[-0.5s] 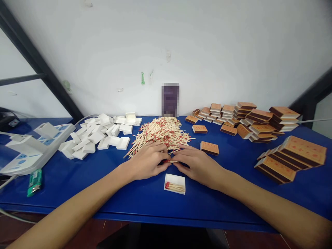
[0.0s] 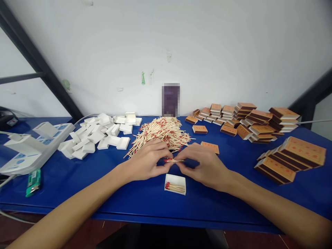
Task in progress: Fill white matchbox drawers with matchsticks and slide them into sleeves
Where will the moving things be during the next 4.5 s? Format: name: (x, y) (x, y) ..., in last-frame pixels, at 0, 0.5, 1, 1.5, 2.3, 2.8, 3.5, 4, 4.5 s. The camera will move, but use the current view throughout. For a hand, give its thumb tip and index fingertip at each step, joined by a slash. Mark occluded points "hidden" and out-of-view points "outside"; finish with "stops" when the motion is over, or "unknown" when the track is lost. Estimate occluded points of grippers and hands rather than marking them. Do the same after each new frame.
white matchbox drawer: (175, 185) (175, 184) (176, 181) (175, 177) (175, 181) (177, 181) (178, 180) (180, 184) (180, 184)
small bunch of red-tipped matchsticks: (174, 160) (177, 183) (177, 181) hidden hidden hidden hidden hidden hidden
left hand: (173, 163)/(171, 162) (171, 193)/(169, 177) (174, 198)/(171, 175) (169, 185)/(167, 173) (170, 176)/(169, 172) (168, 168)/(162, 172) (168, 162)/(165, 163) (166, 163)/(170, 160) (157, 156)/(161, 152)
right hand: (179, 162)/(176, 165) (183, 184)/(184, 188) (177, 181)/(176, 185) (181, 166)/(178, 169) (183, 164)/(184, 167) (184, 174)/(187, 177) (181, 190)/(175, 183) (182, 188)/(172, 172) (179, 159)/(173, 157)

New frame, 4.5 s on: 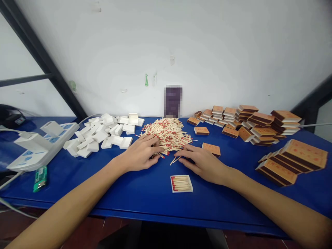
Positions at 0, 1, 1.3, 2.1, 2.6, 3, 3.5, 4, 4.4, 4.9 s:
left hand: (160, 156)/(163, 153) (166, 157)/(167, 158) (165, 157)/(166, 157) (165, 159)/(165, 159) (166, 159)/(166, 159) (170, 162)/(169, 162) (163, 163)/(168, 163) (166, 164)/(169, 163) (165, 164)/(170, 165) (157, 158)/(161, 157)
right hand: (181, 159)/(175, 158) (185, 161)/(187, 166) (184, 163)/(185, 166) (185, 165)/(178, 160) (184, 165)/(176, 160) (184, 165)/(176, 162) (186, 160)/(179, 160) (181, 161)/(178, 164) (184, 161)/(179, 167) (186, 154)/(181, 154)

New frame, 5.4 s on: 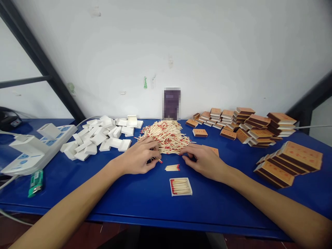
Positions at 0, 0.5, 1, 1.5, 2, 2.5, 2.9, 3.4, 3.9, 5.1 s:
small bunch of red-tipped matchsticks: (172, 167) (172, 167) (172, 167) (174, 168) (173, 167) (174, 167) (173, 168) (173, 168) (174, 165) (184, 177)
left hand: (158, 160)/(160, 162) (165, 163)/(166, 163) (170, 162)/(169, 163) (170, 165)/(172, 167) (171, 173)/(170, 164) (170, 165)/(172, 161) (170, 165)/(174, 159) (172, 164)/(172, 156) (174, 168)/(170, 165) (171, 166)/(173, 164)
right hand: (185, 157)/(180, 157) (184, 156)/(181, 155) (183, 154)/(183, 157) (181, 157)/(180, 161) (181, 160)/(181, 167) (185, 166)/(181, 170) (182, 169)/(176, 174) (179, 169)/(171, 167) (177, 166)/(177, 166) (189, 180)/(190, 182)

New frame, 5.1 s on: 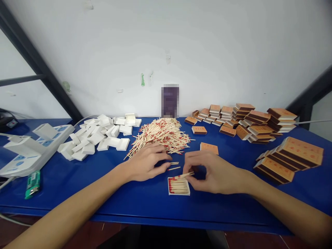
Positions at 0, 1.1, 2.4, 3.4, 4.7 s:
white matchbox drawer: (179, 186) (179, 186) (175, 174) (177, 176) (174, 175)
small bunch of red-tipped matchsticks: (183, 176) (178, 183) hidden hidden hidden
left hand: (170, 164)/(172, 162) (165, 165)/(162, 167) (165, 167)/(171, 168) (165, 165)/(164, 163) (160, 159)/(164, 159)
right hand: (188, 178)/(189, 180) (186, 187)/(190, 192) (190, 173)/(183, 173) (185, 175)/(176, 171) (181, 155)/(183, 155)

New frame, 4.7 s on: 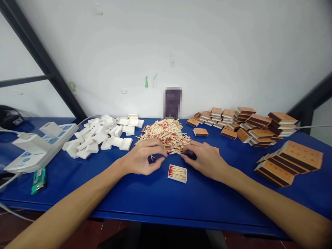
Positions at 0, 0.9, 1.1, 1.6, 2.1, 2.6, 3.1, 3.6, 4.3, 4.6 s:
white matchbox drawer: (177, 174) (177, 174) (177, 174) (177, 180) (175, 182) stops
left hand: (163, 159)/(167, 158) (169, 161)/(170, 164) (168, 159)/(171, 161) (173, 183)/(174, 174) (169, 158)/(171, 159) (170, 161)/(173, 158) (165, 161)/(177, 165) stops
right hand: (183, 155)/(185, 156) (180, 163)/(179, 163) (180, 165)/(181, 164) (181, 164)/(181, 163) (182, 165)/(179, 165) (185, 159)/(176, 158) (186, 158)/(176, 157) (186, 157)/(178, 157) (182, 164)/(172, 160) (184, 160)/(176, 159)

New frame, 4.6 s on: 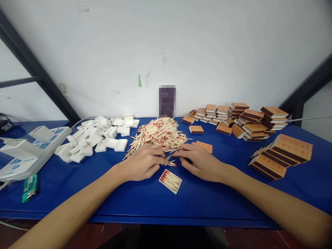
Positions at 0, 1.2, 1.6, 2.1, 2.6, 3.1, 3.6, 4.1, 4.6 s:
small bunch of red-tipped matchsticks: (171, 163) (171, 165) (170, 165) (170, 166) (168, 163) (173, 153) stops
left hand: (159, 162)/(170, 166) (168, 164)/(169, 165) (167, 163)/(167, 164) (167, 163)/(166, 165) (164, 162)/(162, 164) (171, 152)/(170, 157) (173, 154)/(172, 156) (173, 153)/(170, 155) (173, 154)/(171, 158)
right hand: (180, 159)/(171, 158) (180, 167)/(173, 167) (175, 165)/(172, 167) (180, 161)/(174, 164) (180, 160)/(173, 161) (172, 157)/(171, 155) (173, 155)/(172, 154) (172, 157)/(166, 154) (172, 156)/(169, 155)

